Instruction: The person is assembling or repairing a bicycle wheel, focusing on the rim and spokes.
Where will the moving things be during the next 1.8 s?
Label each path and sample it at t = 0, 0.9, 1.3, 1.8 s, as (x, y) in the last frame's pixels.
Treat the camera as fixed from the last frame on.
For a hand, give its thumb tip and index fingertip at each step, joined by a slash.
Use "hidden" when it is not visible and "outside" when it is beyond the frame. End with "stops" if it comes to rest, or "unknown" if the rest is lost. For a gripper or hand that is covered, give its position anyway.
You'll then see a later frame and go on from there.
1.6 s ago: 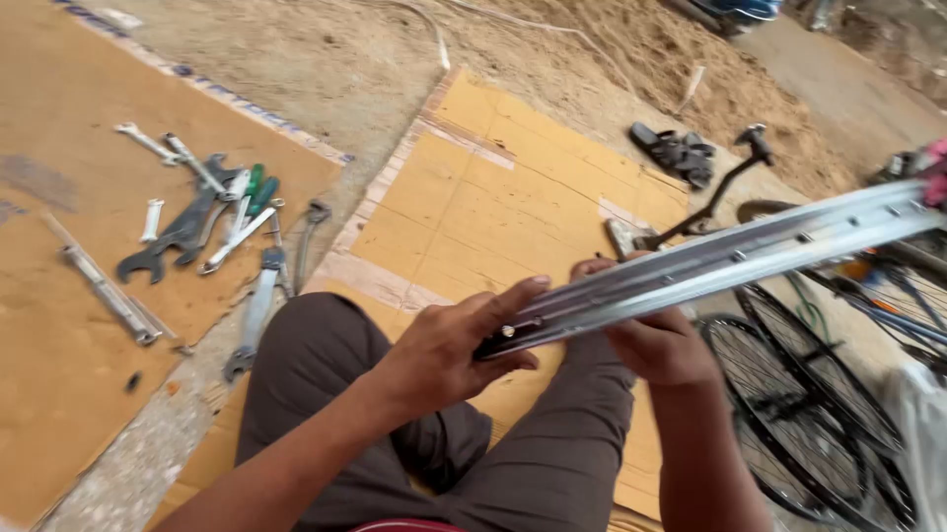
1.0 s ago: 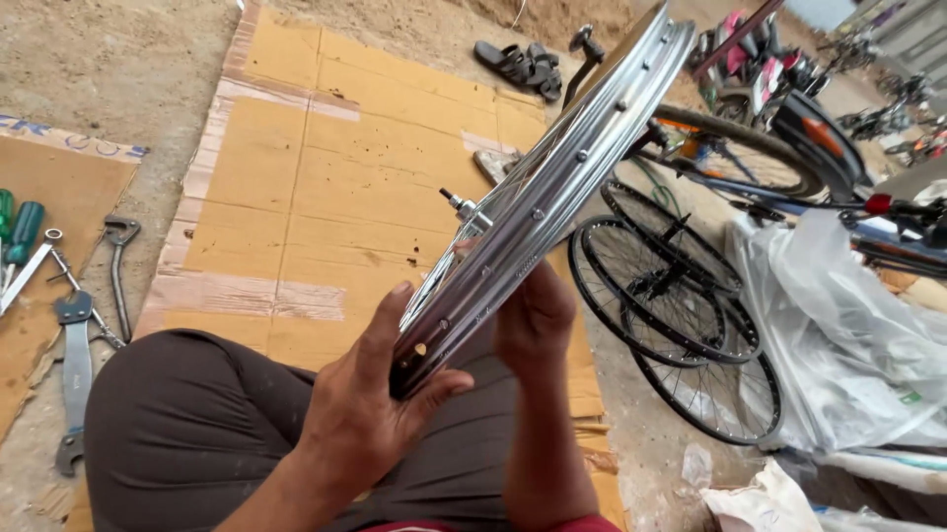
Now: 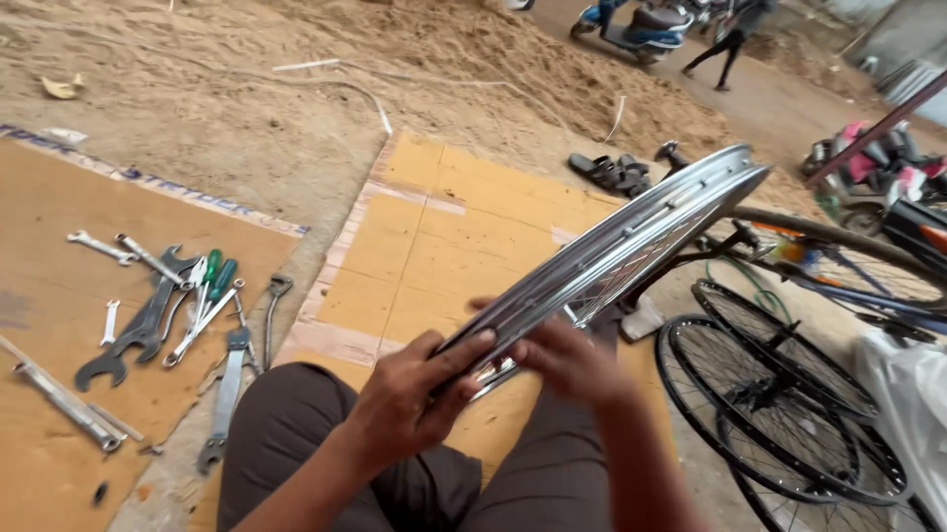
silver spoked bicycle wheel: (584, 273) (560, 272) (574, 283) (578, 297)
left hand: (477, 382)/(487, 331) (453, 351)/(448, 305) (467, 380)/(432, 316) (470, 381)/(435, 320)
right hand: (521, 324)/(509, 293) (488, 317)/(508, 293) (453, 334)/(470, 307) (485, 341)/(496, 319)

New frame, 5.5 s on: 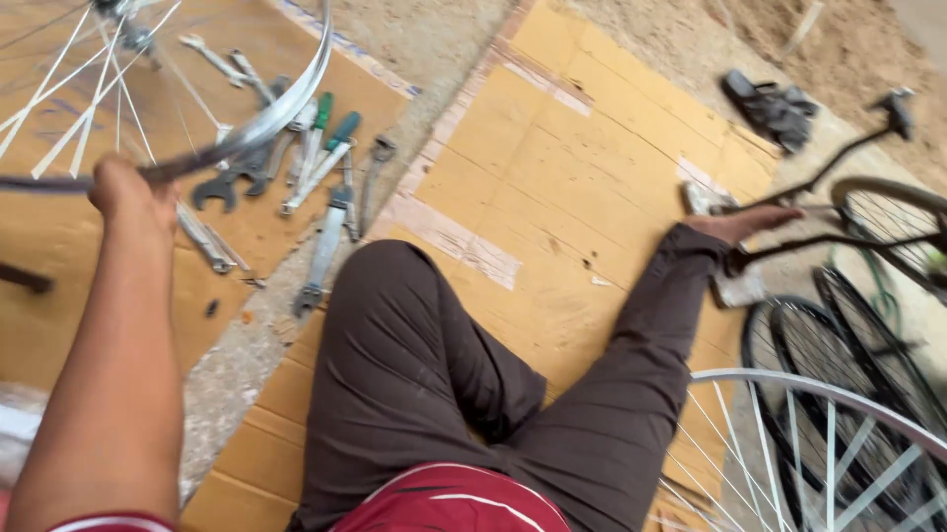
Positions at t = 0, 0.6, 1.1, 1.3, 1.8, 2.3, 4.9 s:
silver spoked bicycle wheel: (130, 33) (332, 199) stops
silver spoked bicycle wheel: (806, 465) (903, 482) outside (925, 319) (749, 216) (436, 148) (436, 242)
left hand: (115, 153)/(118, 163) (579, 161)/(580, 116) (692, 130)/(681, 95) (664, 142)/(647, 114) (654, 107)/(645, 107) (220, 88)/(185, 23) (577, 501)/(617, 462)
right hand: (777, 504)/(816, 483) (857, 498)/(917, 476) (808, 353)/(803, 319) (832, 353)/(846, 328) (583, 413)/(592, 397) (562, 449)/(589, 393) unknown

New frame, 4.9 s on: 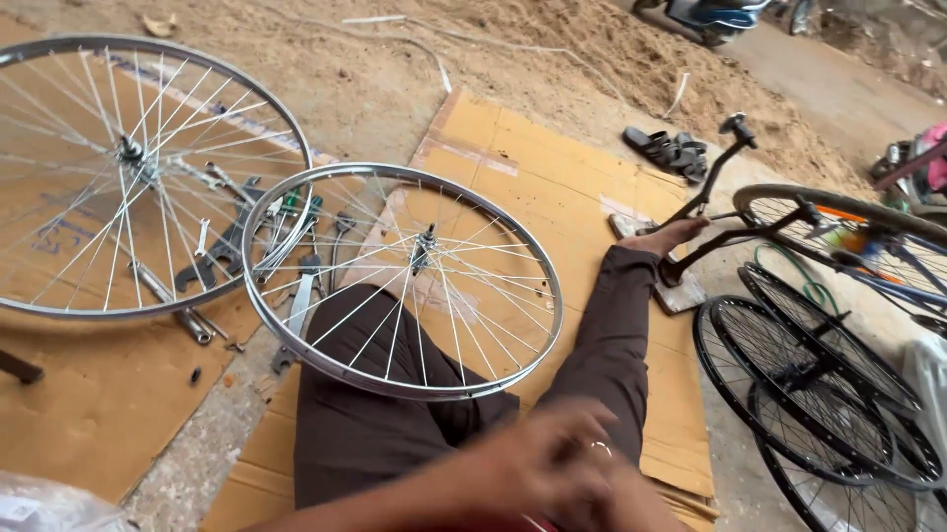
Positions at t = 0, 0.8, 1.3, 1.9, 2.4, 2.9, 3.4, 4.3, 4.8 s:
silver spoked bicycle wheel: (419, 259) (461, 232) (624, 271) (652, 278) (668, 289) (649, 287) (668, 312) (674, 291) (667, 286)
left hand: (569, 474)/(598, 430) (353, 322)/(294, 275) (559, 369)/(534, 272) (576, 362)/(595, 279) (727, 273)/(731, 239) (684, 271)/(698, 281) (644, 360)/(636, 368) (667, 323)/(676, 333) (554, 340)/(567, 336)

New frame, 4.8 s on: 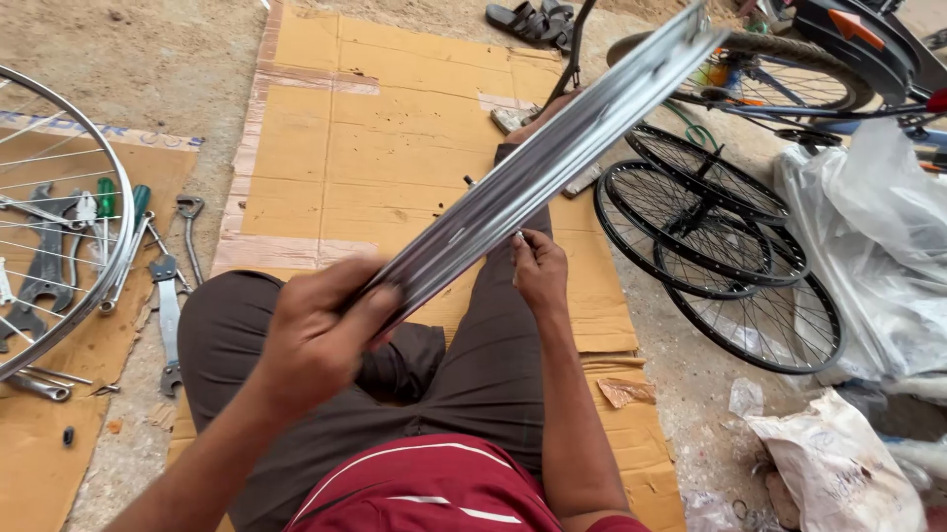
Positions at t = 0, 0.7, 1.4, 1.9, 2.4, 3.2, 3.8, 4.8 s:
silver spoked bicycle wheel: (518, 199) (530, 216) (518, 208) (514, 193) (515, 202) (500, 176) (465, 180) (435, 192)
left hand: (391, 293)/(408, 285) (337, 340)/(353, 311) (423, 262)/(430, 253) (362, 295)/(369, 259) (310, 331)/(315, 292) (327, 254)/(339, 242) (228, 225)/(241, 233) (248, 359)/(223, 292)
right hand: (515, 237)/(509, 234) (521, 240)/(515, 246) (514, 244)/(512, 248) (513, 241)/(516, 236) (512, 236)/(516, 234) (508, 238)/(515, 232) (492, 218)/(485, 229) (468, 222)/(459, 242)

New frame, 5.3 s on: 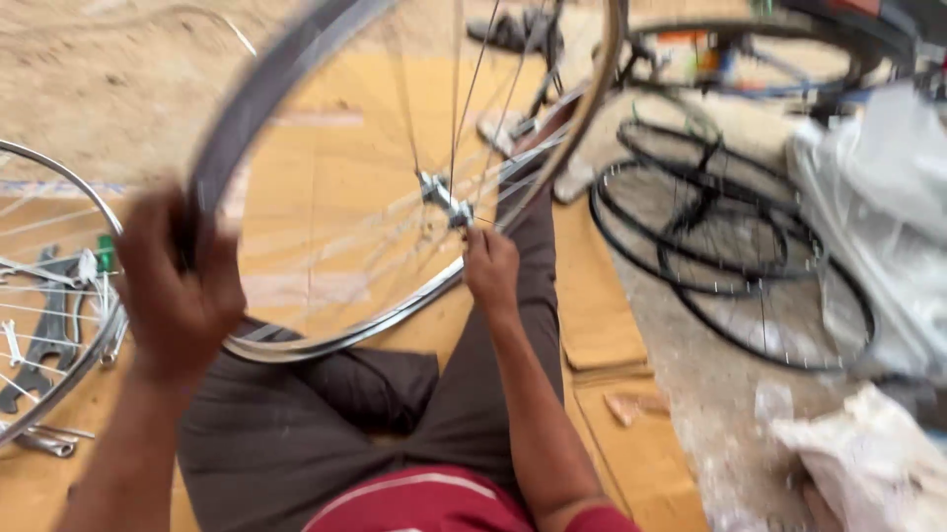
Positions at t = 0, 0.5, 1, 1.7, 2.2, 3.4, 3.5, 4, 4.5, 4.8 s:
silver spoked bicycle wheel: (441, 195) (437, 200) (416, 188) (416, 191) (410, 190) (400, 192) (400, 193) (406, 188) stops
round metal spoke key: hidden hidden (410, 329) (307, 228) (280, 252) (265, 259) (269, 253) (259, 256) (259, 256) (268, 251)
left hand: (230, 237)/(173, 191) (380, 138)/outside (237, 214)/(230, 130) (216, 201)/(243, 173) (148, 279)/(191, 260) (161, 251)/(199, 231) (163, 254)/(202, 233) (143, 255)/(184, 233) (135, 259)/(178, 246) (144, 256)/(184, 240)
right hand: (473, 227)/(464, 243) (480, 234)/(473, 251) (414, 331)/(407, 301) (291, 260)/(313, 195) (258, 284)/(293, 223) (310, 258)/(272, 256) (310, 255)/(275, 253) (269, 291)/(264, 260) (292, 265)/(259, 251) (274, 282)/(264, 252)

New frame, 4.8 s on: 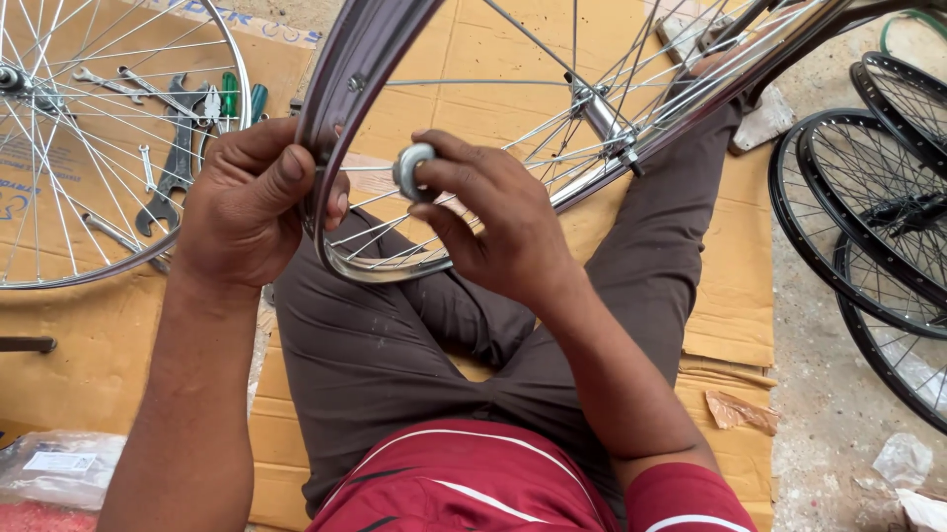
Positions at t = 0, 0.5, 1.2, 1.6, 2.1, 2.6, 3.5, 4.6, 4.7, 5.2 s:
silver spoked bicycle wheel: (599, 114) (598, 106) (576, 117) (518, 78) (513, 69) (533, 73) (593, 106) (610, 118) (597, 120) (562, 153)
round metal spoke key: (417, 171) (359, 144) (436, 190) (493, 183) (492, 192) (449, 189) (354, 184) (347, 164) (344, 160) (323, 158)
left hand: (291, 156)/(330, 141) (303, 140)/(320, 122) (328, 180)/(345, 144) (372, 232)/(408, 167) (384, 216)/(403, 170) (370, 194)/(383, 158) (312, 170)/(303, 135) (274, 147)/(266, 125) (272, 147)/(272, 128) (252, 155)/(274, 157)
right hand: (417, 208)/(415, 173) (384, 160)/(370, 140) (462, 168)/(453, 163) (487, 171)/(476, 160) (477, 179)/(471, 170) (421, 194)/(406, 179) (372, 204)/(374, 178) (355, 188)/(352, 132) (343, 201)/(340, 133) (352, 161)/(347, 167)

